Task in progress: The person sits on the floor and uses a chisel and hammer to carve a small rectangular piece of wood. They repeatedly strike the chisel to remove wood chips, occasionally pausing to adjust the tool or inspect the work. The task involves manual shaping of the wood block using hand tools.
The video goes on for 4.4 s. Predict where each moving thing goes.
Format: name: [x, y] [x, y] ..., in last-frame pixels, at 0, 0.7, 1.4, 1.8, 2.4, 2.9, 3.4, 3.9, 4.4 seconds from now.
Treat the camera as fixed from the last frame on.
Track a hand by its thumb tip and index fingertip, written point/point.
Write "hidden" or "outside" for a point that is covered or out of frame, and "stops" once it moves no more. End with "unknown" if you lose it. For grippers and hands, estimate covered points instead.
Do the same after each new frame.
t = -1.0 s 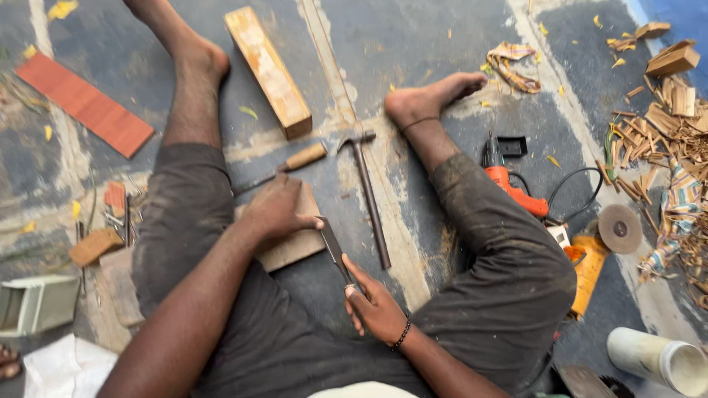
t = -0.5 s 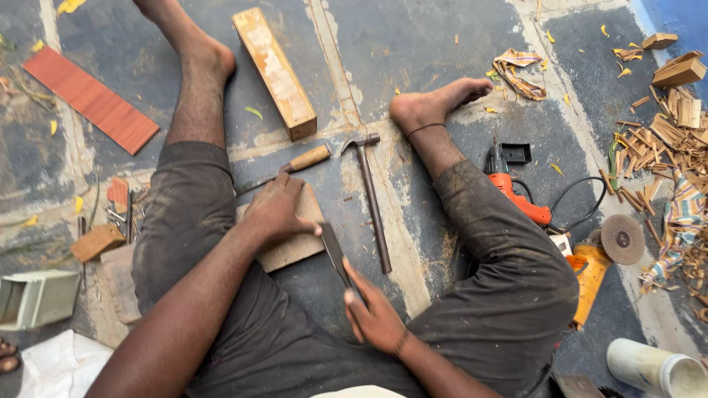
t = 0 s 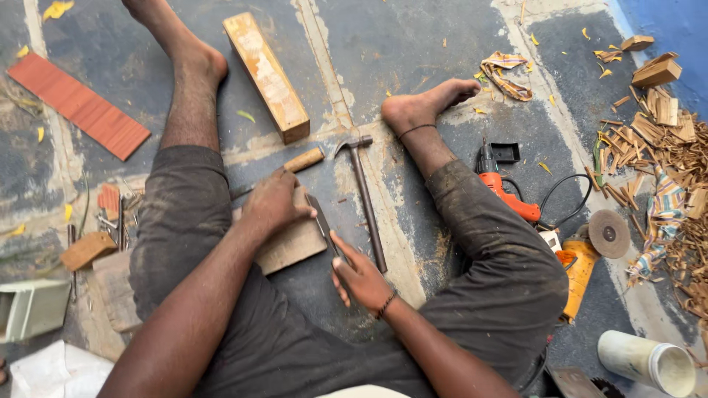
wide flat steel chisel blade: [325, 230] [331, 230] [336, 243] [336, 259] [334, 265] [331, 265] [330, 265] [327, 256] [325, 252]
small flat rectangular wood piece: [285, 233] [290, 228] [288, 229] [288, 220] [278, 218] [276, 222] stops
left hand: [315, 220]/[294, 185] [314, 211]/[297, 180] [309, 213]/[296, 180] [301, 211]/[299, 178] [316, 252]/[286, 171] [316, 251]/[287, 172] [314, 251]/[286, 172] [315, 245]/[288, 177] [314, 241]/[287, 180]
right hand: [334, 264]/[333, 232] [340, 265]/[338, 233] [346, 275]/[341, 240] [353, 301]/[351, 258] [353, 312]/[347, 270] [348, 311]/[343, 269] [346, 309]/[343, 267] [344, 308]/[342, 267] [343, 295]/[339, 255]

